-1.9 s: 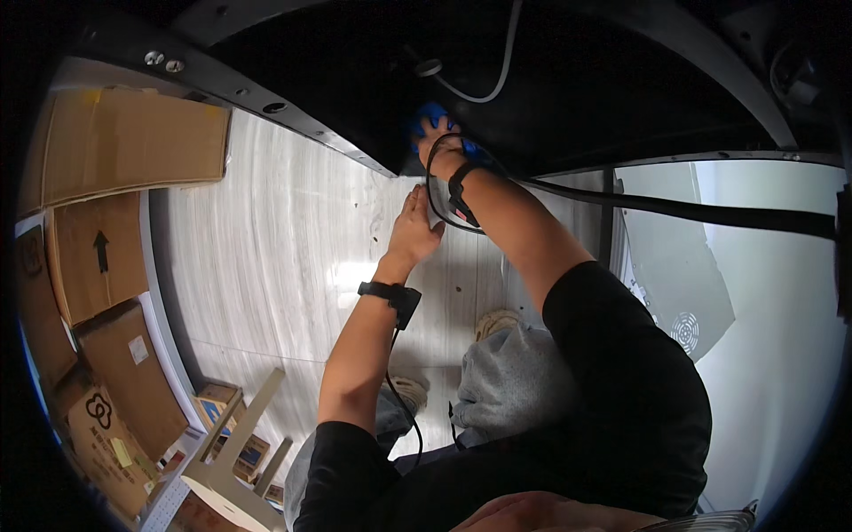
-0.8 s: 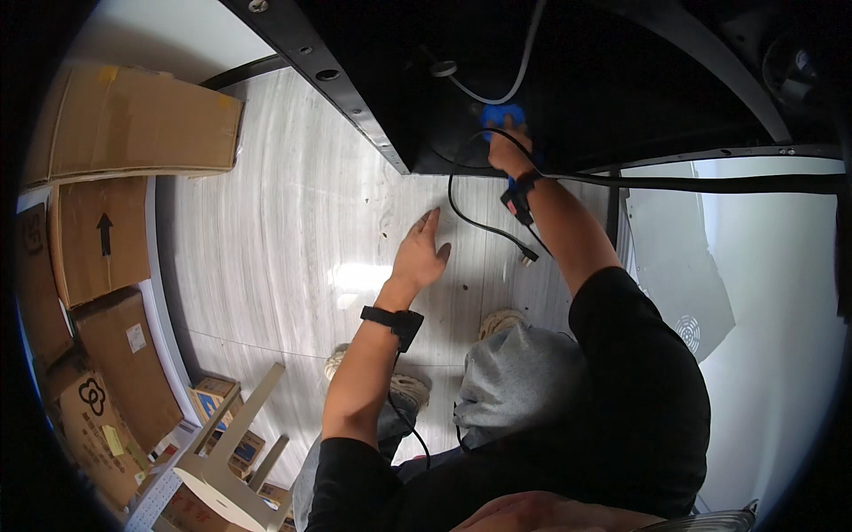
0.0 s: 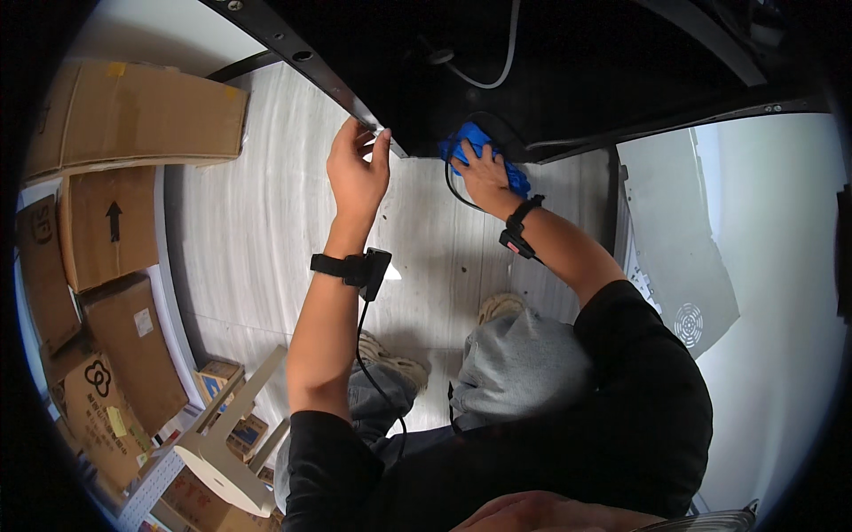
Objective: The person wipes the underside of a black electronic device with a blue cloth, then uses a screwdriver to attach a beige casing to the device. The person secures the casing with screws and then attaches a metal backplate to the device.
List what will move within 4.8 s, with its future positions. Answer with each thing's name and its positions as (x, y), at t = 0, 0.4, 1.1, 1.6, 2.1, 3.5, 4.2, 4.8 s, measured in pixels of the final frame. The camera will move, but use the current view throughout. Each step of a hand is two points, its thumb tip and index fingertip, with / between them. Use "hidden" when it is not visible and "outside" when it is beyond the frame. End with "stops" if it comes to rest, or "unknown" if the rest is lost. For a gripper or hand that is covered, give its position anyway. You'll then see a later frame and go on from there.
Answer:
blue cloth: (477, 145) (457, 153) (518, 149) (521, 186) (435, 125) (423, 110) (433, 111) (431, 120)
left hand: (388, 131)/(369, 116) (390, 126)/(365, 129) (386, 125)/(362, 123) (393, 126)/(372, 122) (359, 93)/(326, 43) (351, 93)/(338, 60) stops
right hand: (470, 173)/(455, 158) (430, 170)/(417, 157) (500, 174)/(505, 142) (532, 200)/(514, 164) (449, 141)/(446, 58) (447, 112)/(390, 92) (449, 101)/(386, 91) (447, 118)/(390, 102)

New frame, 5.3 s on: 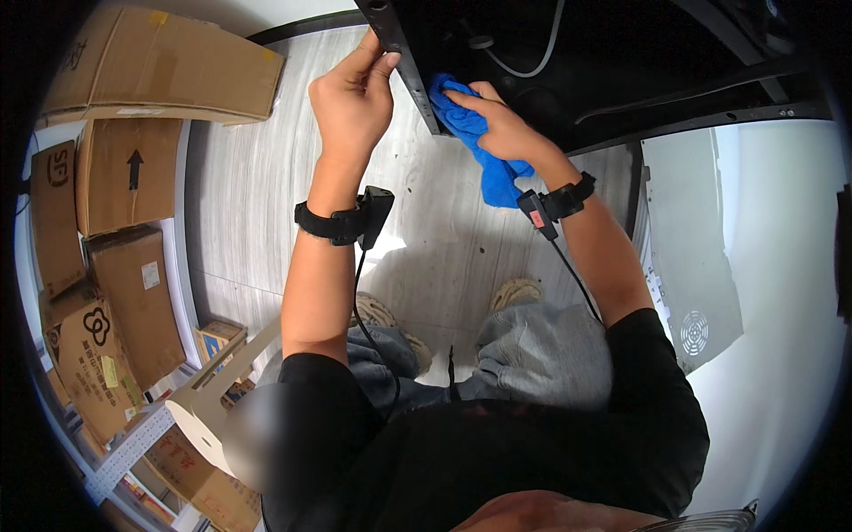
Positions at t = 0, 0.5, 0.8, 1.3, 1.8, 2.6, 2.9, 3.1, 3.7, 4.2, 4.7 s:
blue cloth: (475, 133) (472, 141) (473, 143) (466, 148) (469, 177) (547, 181) (576, 166) (622, 115) (684, 94) (659, 104) (657, 113)
left hand: (389, 53)/(380, 29) (388, 56)/(378, 32) (388, 56)/(378, 34) (389, 57)/(379, 31) (392, 57)/(384, 39) (549, 192)/(543, 152) (584, 178)/(582, 139) (633, 129)/(625, 81) (696, 118)/(708, 89) (664, 124)/(684, 104) (658, 122)/(697, 106)
right hand: (482, 129)/(442, 93) (467, 124)/(435, 103) (463, 126)/(433, 104) (462, 134)/(438, 110) (464, 169)/(443, 146) (553, 210)/(560, 147) (653, 173)/(681, 149) (707, 137)/(731, 113) (767, 107)/(769, 98) (766, 106)/(766, 103) (763, 107)/(762, 101)

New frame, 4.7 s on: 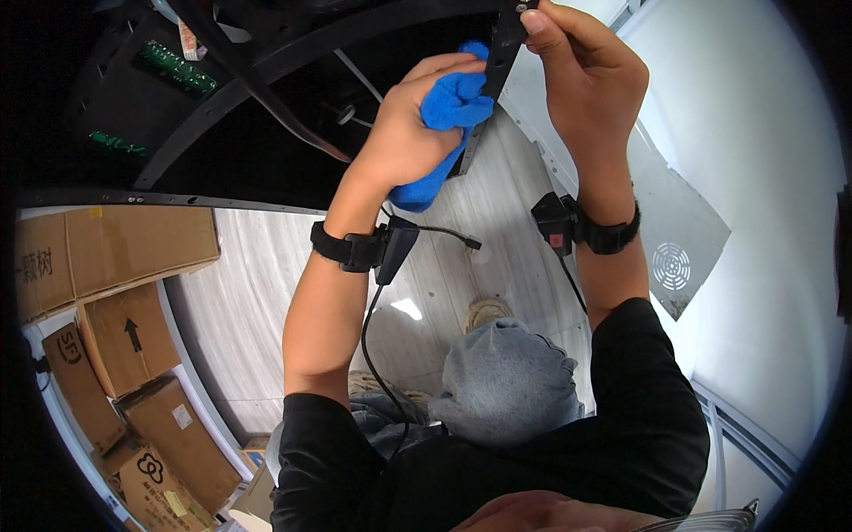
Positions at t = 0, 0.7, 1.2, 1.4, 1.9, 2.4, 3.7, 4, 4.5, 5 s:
blue cloth: (450, 113) (446, 119) (458, 132) (453, 137) (440, 144) (454, 149) (454, 165) (455, 167) (458, 176) (449, 182)
left hand: (460, 119)/(486, 75) (452, 132)/(467, 97) (452, 149)/(473, 113) (456, 146)/(481, 106) (438, 156)/(460, 130) (458, 159)/(469, 123) (460, 172)/(467, 136) (465, 171)/(468, 139) (460, 183)/(460, 147) (456, 180)/(462, 150)

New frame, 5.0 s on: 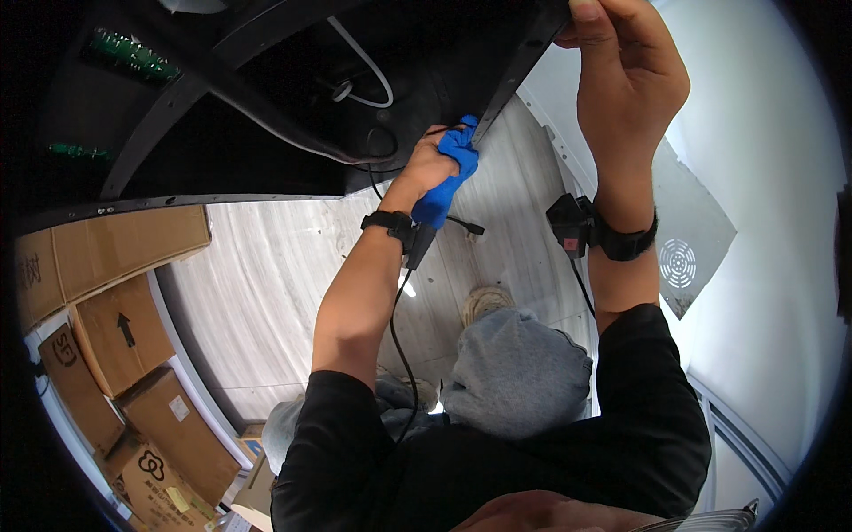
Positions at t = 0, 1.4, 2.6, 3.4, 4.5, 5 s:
blue cloth: (453, 165) (455, 167) (451, 186) (430, 200) (511, 329) (575, 437)
left hand: (460, 164)/(467, 132) (463, 160)/(460, 137) (456, 177)/(449, 168) (432, 202)/(434, 170) (517, 256)/(523, 203) (520, 319)/(534, 280)
right hand: (584, 7)/outside (568, 2)/outside (563, 1)/outside (567, 37)/(570, 20) (569, 269)/(594, 241) (517, 335)/(542, 309)

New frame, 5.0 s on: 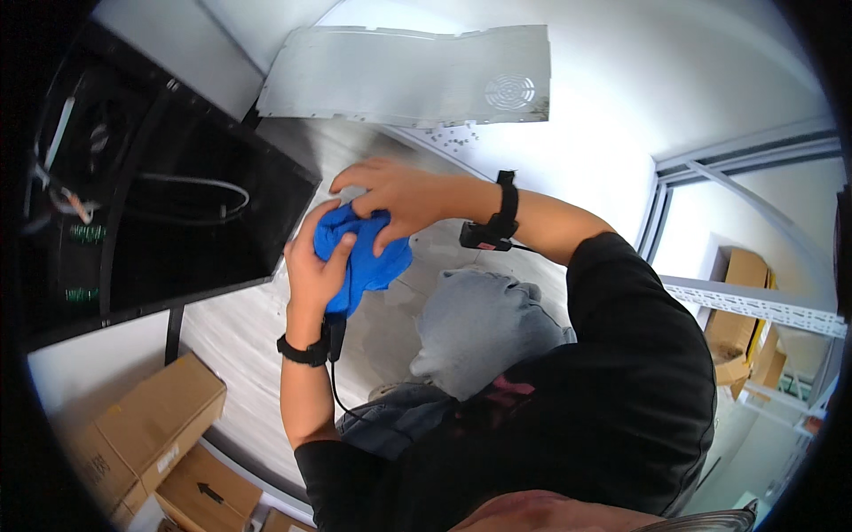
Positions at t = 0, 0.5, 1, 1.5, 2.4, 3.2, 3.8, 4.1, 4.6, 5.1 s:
blue cloth: (359, 253) (458, 216) (529, 208) (564, 178) (554, 176) (573, 175) stops
left hand: (353, 234)/(335, 203) (436, 227)/(421, 193) (472, 226)/(480, 209) (524, 207)/(539, 198) (497, 217)/(525, 196) (322, 243)/(318, 210) (51, 341)/(33, 246) unknown
right hand: (376, 248)/(371, 216) (453, 219)/(464, 201) (541, 212)/(534, 195) (599, 198)/(589, 187) (553, 206)/(552, 173) (402, 160)/(386, 144) unknown

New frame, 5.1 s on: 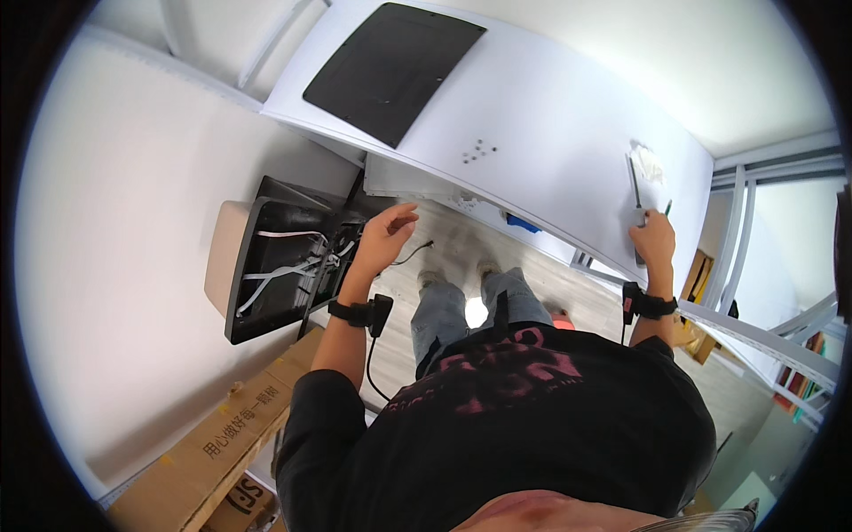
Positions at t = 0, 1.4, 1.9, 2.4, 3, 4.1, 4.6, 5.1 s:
gray-handled screwdriver: (639, 213) (480, 20) (420, 32) (339, 154) (306, 180) (336, 177) (339, 178) (365, 186)
black plastic cover panel: (393, 70) (395, 70) (306, 124) (259, 263) (270, 275) (296, 256) (296, 256) (329, 269)
left hand: (412, 225)/(414, 206) (374, 138)/(372, 144) (264, 202)/(277, 206) (259, 337)/(269, 343) (278, 340)/(283, 343) (288, 320)/(287, 323) (289, 321)/(288, 324) (306, 336)/(300, 327)
right hand: (640, 227)/(647, 214) (466, 28)/(472, 16) (396, 48)/(398, 27) (322, 177)/(323, 164) (288, 202)/(294, 186) (324, 191)/(330, 182) (326, 192)/(331, 183) (358, 198)/(348, 192)

